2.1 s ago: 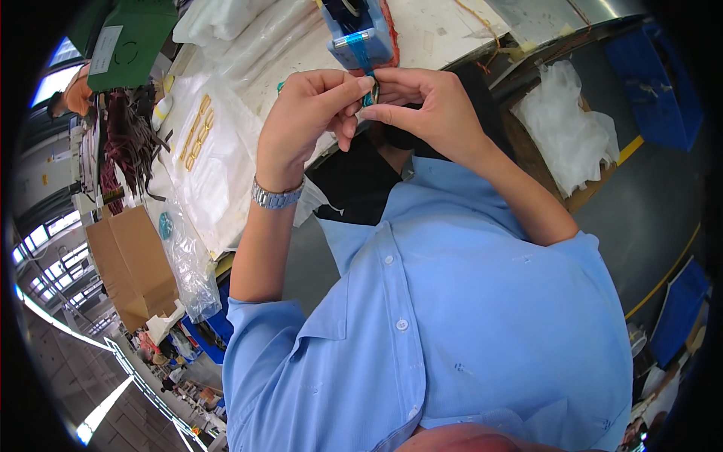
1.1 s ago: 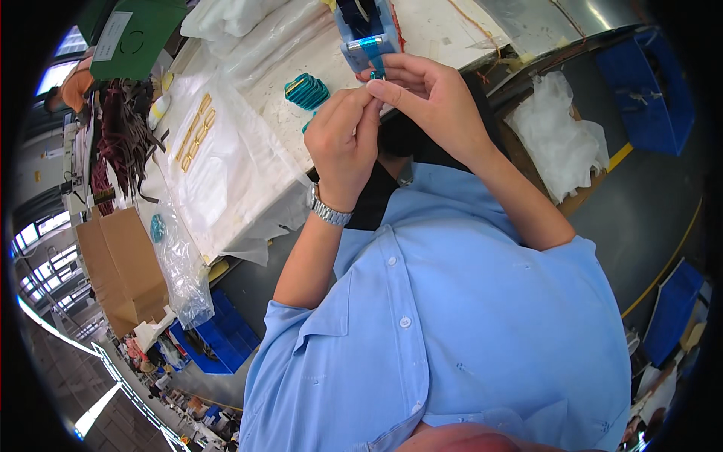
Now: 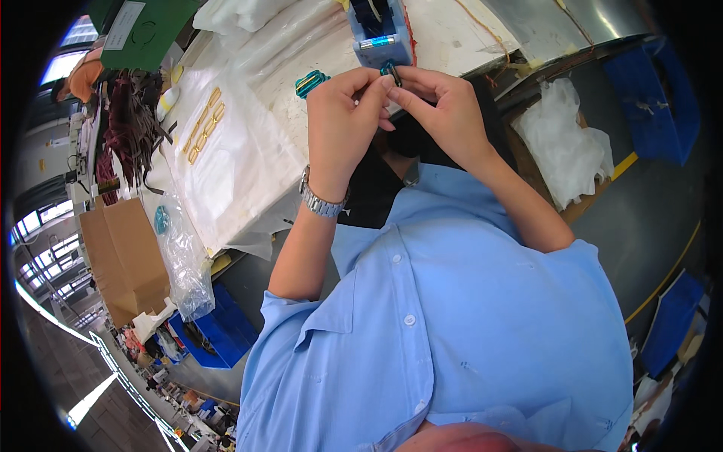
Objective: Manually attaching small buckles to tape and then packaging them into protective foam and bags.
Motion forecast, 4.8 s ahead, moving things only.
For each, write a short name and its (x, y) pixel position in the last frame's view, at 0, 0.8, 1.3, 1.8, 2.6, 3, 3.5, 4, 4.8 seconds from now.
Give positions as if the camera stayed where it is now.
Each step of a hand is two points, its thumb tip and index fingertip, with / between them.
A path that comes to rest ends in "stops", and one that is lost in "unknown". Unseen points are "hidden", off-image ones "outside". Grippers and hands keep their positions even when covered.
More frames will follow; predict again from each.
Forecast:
gold metal buckle: (390, 75) (367, 153) (319, 122) stops
blue tape strip: (380, 41) (380, 41) (380, 41) (380, 41) (380, 41) (389, 31) (408, 87) stops
left hand: (387, 80)/(390, 86) (354, 164)/(345, 138) (327, 135)/(313, 116) (322, 108)/(314, 90) (382, 63)/(374, 41) (367, 4)/outside outside (245, 89)/(243, 86) (211, 115)/(208, 110)
right hand: (392, 92)/(390, 74) (385, 169)/(359, 133) (377, 136)/(366, 99) (404, 22)/(409, 31) (408, 53)/(403, 28) (385, 21)/(393, 34) (422, 133)/(420, 140) (424, 136)/(420, 142) (430, 133)/(422, 138)

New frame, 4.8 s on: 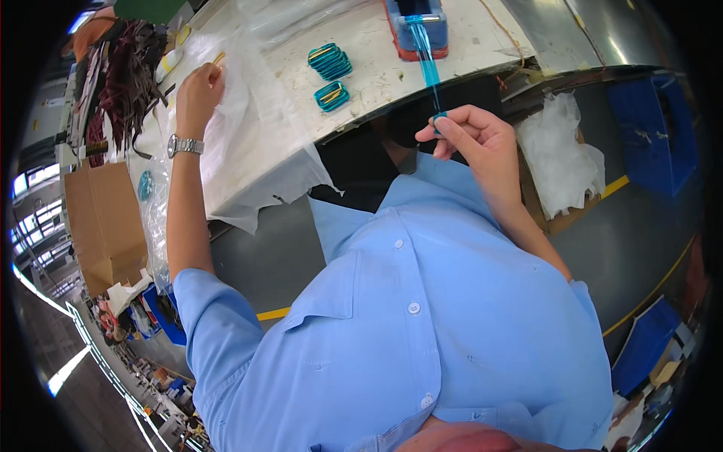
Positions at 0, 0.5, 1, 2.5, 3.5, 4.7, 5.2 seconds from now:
gold metal buckle: hidden (401, 115) (424, 120) (429, 109) (426, 79) (409, 57) (419, 49)
blue tape strip: (428, 68) (425, 74) (427, 73) (423, 67) (423, 45) (417, 30) (423, 26)
left hand: (215, 77)/(213, 73) (381, 105)/(388, 113) (424, 109)/(424, 120) (419, 102)/(430, 113) (418, 94)/(424, 88) (414, 45)/(400, 63) (411, 68)/(422, 39)
right hand: (442, 121)/(433, 124) (438, 133)/(426, 124) (439, 136)/(426, 125) (432, 129)/(430, 127) (426, 92)/(420, 84) (410, 72)/(411, 40) (416, 60)/(410, 44)

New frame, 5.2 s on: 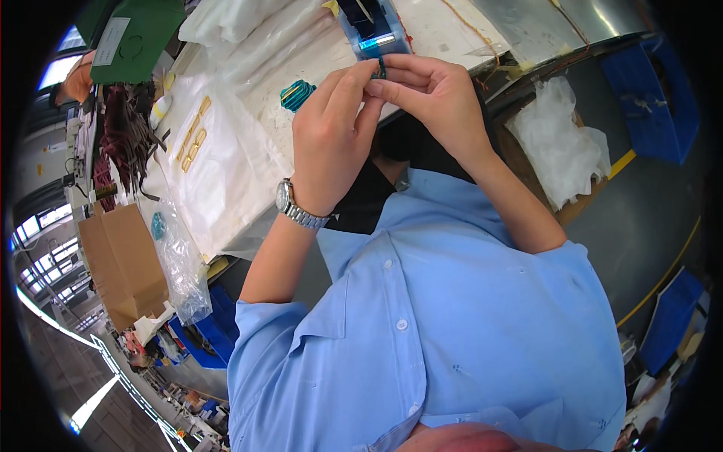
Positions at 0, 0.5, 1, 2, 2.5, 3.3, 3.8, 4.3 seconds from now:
gold metal buckle: (380, 71) (382, 134) (320, 143) (307, 133) stops
gold metal buckle: (200, 138) (200, 138) (200, 138) (200, 138) (200, 138) (206, 129) (223, 113) (399, 118)
blue tape strip: (375, 50) (371, 43) (371, 43) (368, 39) (391, 81) (404, 79) (396, 85) (388, 77)
left hand: (375, 94)/(379, 63) (383, 152)/(376, 113) (325, 158)/(312, 137) (354, 11)/(353, 3) outside (200, 136)/(198, 133) (211, 121)/(217, 114) (389, 111)/(395, 119)
right hand: (377, 85)/(372, 66) (395, 152)/(378, 114) (359, 154)/(346, 121) (363, 36)/(372, 35) (405, 119)/(409, 123) (429, 117)/(422, 120) (413, 125)/(404, 128) (411, 133)/(399, 126)

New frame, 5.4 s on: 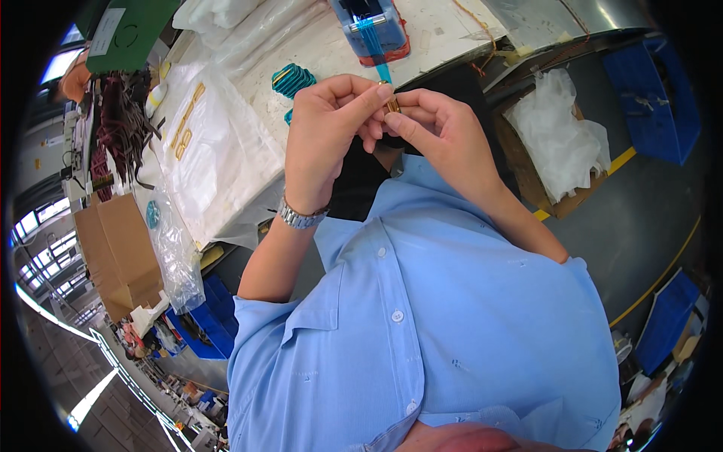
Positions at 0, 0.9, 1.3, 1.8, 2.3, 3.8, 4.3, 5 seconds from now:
gold metal buckle: (390, 101) (396, 92) (397, 87) (384, 75) (384, 68) (376, 62) (374, 47) (380, 98)
blue tape strip: (377, 56) (381, 54) (380, 50) (376, 43) (374, 41) (369, 34) (368, 33) (370, 21)
left hand: (387, 86)/(389, 99) (390, 88)/(399, 91) (388, 83)/(397, 93) (381, 71)/(390, 82) (381, 92)/(381, 84) (369, 50)/(367, 70) (356, 54)/(355, 48) (383, 85)/(381, 59)
right hand: (393, 119)/(387, 111) (405, 103)/(387, 108) (401, 107)/(389, 111) (386, 94)/(383, 59) (388, 83)/(382, 61) (378, 76)/(373, 49) (373, 65)/(375, 46) (387, 75)/(387, 64)

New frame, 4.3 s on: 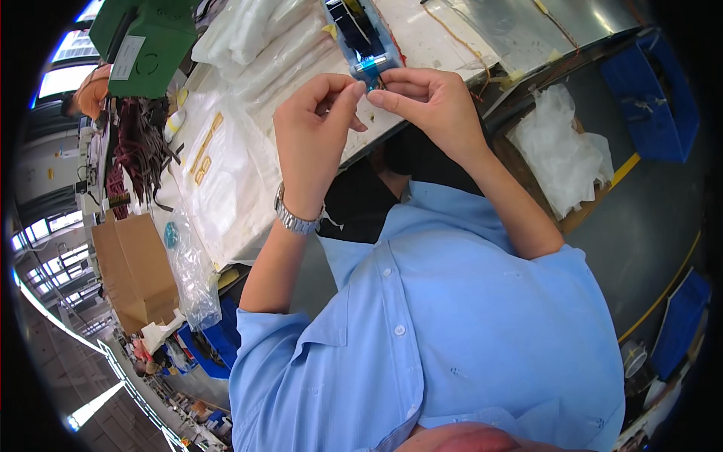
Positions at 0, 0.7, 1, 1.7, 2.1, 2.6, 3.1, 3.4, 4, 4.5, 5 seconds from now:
gold metal buckle: (376, 85) (384, 131) (387, 152) (334, 167) (308, 145) stops
gold metal buckle: (206, 165) (206, 165) (206, 165) (206, 165) (206, 165) (206, 165) (206, 165) (206, 165) hidden hidden (355, 147)
blue tape strip: (371, 71) (371, 59) (371, 59) (371, 59) (371, 59) (371, 59) (370, 54) (393, 105) (395, 103) (385, 106) (385, 112)
left hand: (360, 92)/(359, 85) (387, 119)/(384, 95) (383, 165)/(378, 139) (338, 184)/(324, 163) (307, 157)/(296, 140) (303, 131)/(300, 117) (355, 15)/(345, 15) outside (200, 147)/(200, 147) (199, 165)/(196, 164) (330, 139)/(344, 146)
right hand: (376, 101)/(378, 82) (390, 109)/(390, 97) (397, 167)/(384, 139) (356, 180)/(326, 141) (392, 141)/(378, 117) (393, 39)/(402, 47) (374, 55)/(376, 59) (408, 151)/(409, 153) (410, 153)/(406, 158) (404, 154)/(397, 158) (406, 161)/(396, 161)

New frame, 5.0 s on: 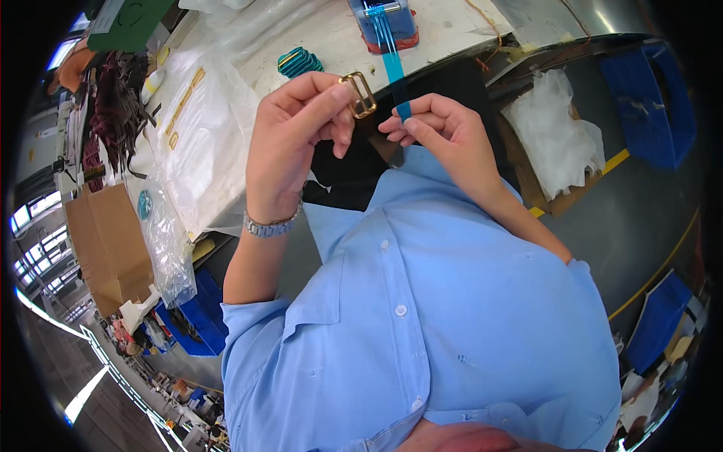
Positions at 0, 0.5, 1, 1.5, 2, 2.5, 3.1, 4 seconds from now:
gold metal buckle: (358, 95) (399, 104) (401, 108) (404, 104) (403, 97) (408, 98) (406, 90) (398, 65)
blue tape strip: (392, 64) (390, 58) (390, 58) (392, 58) (389, 54) (394, 58) (392, 50) (387, 36)
left hand: (331, 84)/(345, 93) (394, 96)/(396, 106) (398, 95)/(396, 108) (399, 93)/(398, 106) (398, 87)/(397, 98) (401, 93)/(411, 98) (396, 85)/(395, 100) (391, 87)/(391, 75)
right hand: (410, 119)/(398, 117) (410, 123)/(396, 111) (411, 121)/(400, 110) (412, 122)/(397, 111) (400, 113)/(392, 108) (414, 114)/(397, 112) (406, 110)/(402, 108) (399, 79)/(392, 67)

